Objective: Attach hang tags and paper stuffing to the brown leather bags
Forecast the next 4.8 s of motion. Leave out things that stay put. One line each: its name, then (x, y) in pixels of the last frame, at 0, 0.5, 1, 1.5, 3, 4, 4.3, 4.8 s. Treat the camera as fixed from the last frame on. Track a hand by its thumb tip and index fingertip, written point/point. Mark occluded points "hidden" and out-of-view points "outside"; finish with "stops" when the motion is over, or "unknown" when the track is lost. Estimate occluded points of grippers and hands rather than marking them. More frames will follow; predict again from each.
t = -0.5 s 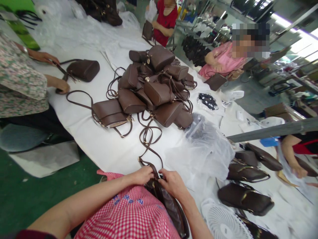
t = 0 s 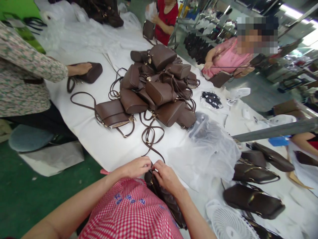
brown leather bag with strap: (168, 200) (163, 194) (162, 193) (161, 191) (159, 190) (160, 190) (161, 187) (164, 193)
black hang tag: hidden hidden hidden hidden hidden (163, 188) (164, 186) (163, 180)
left hand: (150, 168)/(149, 173) (151, 170)/(152, 166) (149, 169)/(151, 168) (151, 169)/(150, 168) (150, 165)/(150, 165) (154, 166)/(153, 166) (151, 168)/(151, 166) (151, 169)/(157, 163)
right hand: (155, 173)/(151, 171) (153, 169)/(151, 172) (154, 169)/(152, 172) (154, 167)/(151, 170) (150, 169)/(146, 170) (155, 166)/(154, 170) (157, 165)/(157, 167) (160, 178)/(156, 175)

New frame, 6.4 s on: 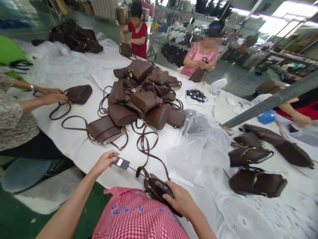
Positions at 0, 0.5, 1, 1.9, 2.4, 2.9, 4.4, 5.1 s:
brown leather bag with strap: (161, 193) (157, 192) (165, 197) (147, 186) (139, 174) (137, 180) (139, 186) (150, 181)
black hang tag: (121, 163) (134, 187) hidden hidden hidden hidden hidden hidden
left hand: (117, 160)/(120, 157) (147, 161)/(147, 169) (166, 176)/(168, 179) (155, 153)/(154, 152) (124, 132)/(125, 137) (140, 149)/(138, 149) (160, 196)/(158, 200) (157, 163)/(157, 166)
right hand: (166, 196)/(163, 184) (167, 202)/(161, 198) (187, 181)/(174, 165) (173, 179)/(178, 148) (184, 165)/(183, 171) unknown

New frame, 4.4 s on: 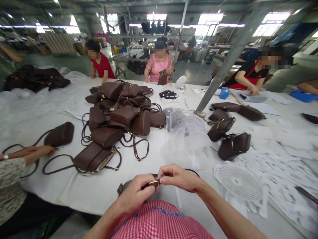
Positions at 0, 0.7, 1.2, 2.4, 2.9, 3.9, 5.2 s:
brown leather bag with strap: (137, 189) (146, 182) (141, 180) (142, 175) (145, 178) (145, 175) (156, 182)
left hand: (156, 189)/(156, 194) (147, 163)/(148, 166) (113, 141)/(116, 146) (120, 141)/(121, 150) (151, 148)/(149, 153) (138, 156)/(135, 156) (157, 161)/(151, 165)
right hand: (159, 182)/(160, 184) (159, 168)/(162, 176) (173, 168)/(181, 174) (153, 160)/(150, 162) (149, 157)/(148, 158) (178, 182)/(176, 180) (173, 175)/(175, 182)

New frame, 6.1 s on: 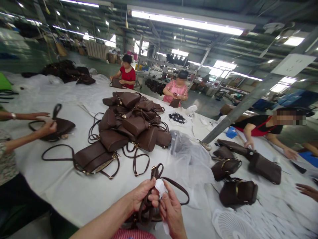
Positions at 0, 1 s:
left hand: (156, 177)/(154, 192) (162, 187)/(160, 192)
right hand: (164, 193)/(161, 183) (165, 197)/(161, 200)

